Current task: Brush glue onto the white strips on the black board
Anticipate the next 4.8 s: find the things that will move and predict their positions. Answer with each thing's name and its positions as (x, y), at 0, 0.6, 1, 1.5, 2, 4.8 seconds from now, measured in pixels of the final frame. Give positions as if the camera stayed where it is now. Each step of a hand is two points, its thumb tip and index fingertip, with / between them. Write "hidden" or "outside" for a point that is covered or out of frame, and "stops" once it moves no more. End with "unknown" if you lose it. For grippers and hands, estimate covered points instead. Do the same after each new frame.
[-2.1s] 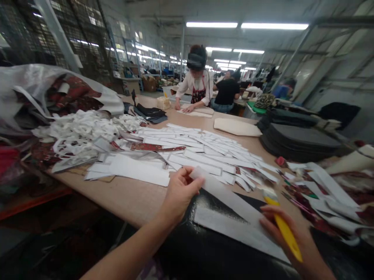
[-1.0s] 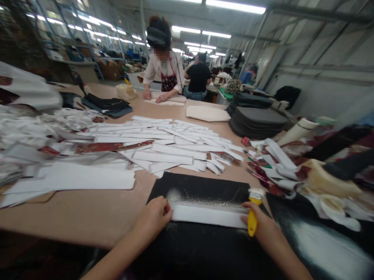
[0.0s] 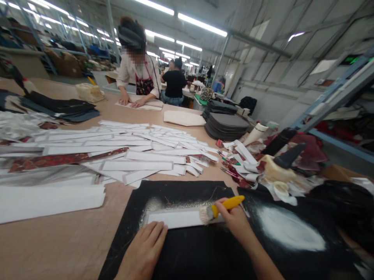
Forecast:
yellow-handled glue brush: (223, 207) (201, 199) (146, 209) (232, 199) (262, 211) (194, 211)
thin white strip: (185, 218) (183, 218) (200, 215) (192, 217) (176, 218) (139, 167)
left hand: (153, 241)/(167, 228) (168, 243)/(176, 228) (181, 245)/(180, 232) (173, 241)/(178, 231) (228, 215)/(229, 219) (140, 216)/(144, 216)
right hand: (218, 202)/(215, 206) (197, 199)/(196, 198) (139, 213)/(142, 212) (224, 194)/(229, 202) (258, 207)/(253, 205) (187, 219)/(185, 208)

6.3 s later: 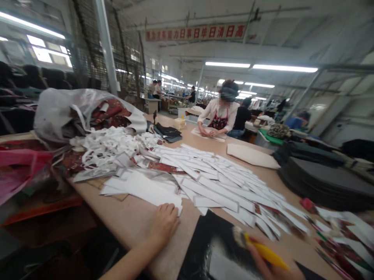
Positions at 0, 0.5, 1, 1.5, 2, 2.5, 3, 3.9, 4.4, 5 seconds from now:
yellow-handled glue brush: (260, 249) (195, 217) (178, 216) (201, 204) (274, 268) outside outside outside outside outside
thin white strip: (153, 191) (152, 190) (139, 184) (177, 198) (275, 255) outside outside outside outside outside
left hand: (177, 219)/(179, 215) (172, 209)/(174, 211) (98, 159)/(99, 161) (170, 193)/(174, 194) (224, 211)/(217, 213) (215, 265)/(213, 267) (213, 265)/(212, 268) (216, 265)/(221, 265) outside outside/(234, 279)
right hand: (242, 246)/(240, 235) (196, 218)/(188, 214) (179, 217)/(173, 216) (184, 210)/(190, 195) unknown

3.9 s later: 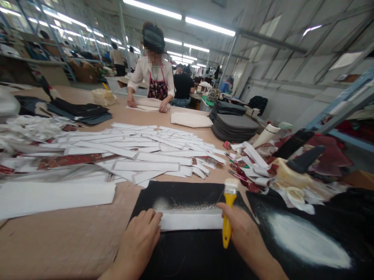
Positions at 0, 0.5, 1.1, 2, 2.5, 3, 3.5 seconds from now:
yellow-handled glue brush: (228, 213) (261, 213) (211, 198) (174, 205) (271, 210) (269, 217) (271, 217)
thin white strip: (192, 220) (197, 219) (192, 220) (192, 220) (187, 220) (183, 218) (182, 218)
left hand: (154, 224)/(161, 220) (166, 234)/(170, 227) (165, 236)/(169, 224) (184, 248)/(181, 231) (219, 224)/(218, 226) (232, 217)/(232, 220) (233, 215)/(233, 220)
right hand: (228, 217)/(217, 206) (253, 208)/(250, 212) (204, 197)/(204, 198) (174, 201)/(175, 203) (267, 204)/(262, 206) (266, 211)/(259, 210) (267, 212)/(259, 208)

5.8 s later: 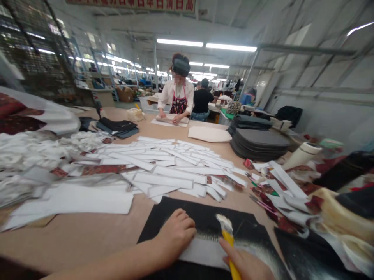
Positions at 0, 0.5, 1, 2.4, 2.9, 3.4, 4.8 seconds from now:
yellow-handled glue brush: hidden (192, 235) hidden (119, 197) (136, 193) (128, 211) (268, 259)
thin white strip: (91, 199) (91, 199) (91, 199) (91, 199) (91, 199) (60, 205) (214, 255)
left hand: (196, 232)/(196, 234) (167, 269)/(171, 264) (139, 233)/(143, 231) (127, 223)/(129, 221) (120, 213)/(126, 214) outside (162, 246)/(162, 248)

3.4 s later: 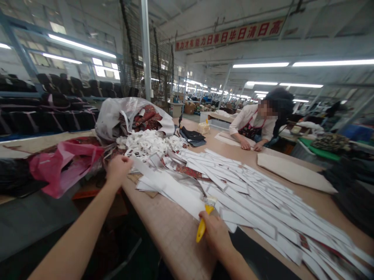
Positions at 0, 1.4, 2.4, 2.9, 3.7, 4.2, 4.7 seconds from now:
yellow-handled glue brush: (205, 220) outside outside outside outside (269, 275) hidden
thin white strip: (167, 187) outside outside outside outside outside outside
left hand: (132, 161)/(133, 163) outside outside outside outside outside outside
right hand: (207, 222)/(200, 218) outside outside outside outside (259, 274)/(259, 279) unknown

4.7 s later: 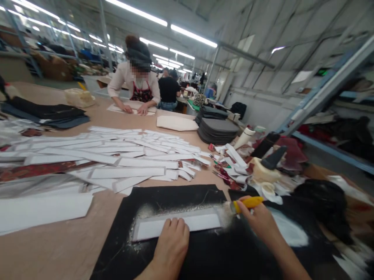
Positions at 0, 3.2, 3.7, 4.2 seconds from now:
yellow-handled glue brush: (244, 205) hidden (166, 212) hidden
thin white strip: (178, 225) (132, 169) (126, 176) (126, 176)
left hand: (182, 232)/(185, 232) (145, 179)/(148, 178) (139, 252)/(147, 242) (108, 226)/(112, 224)

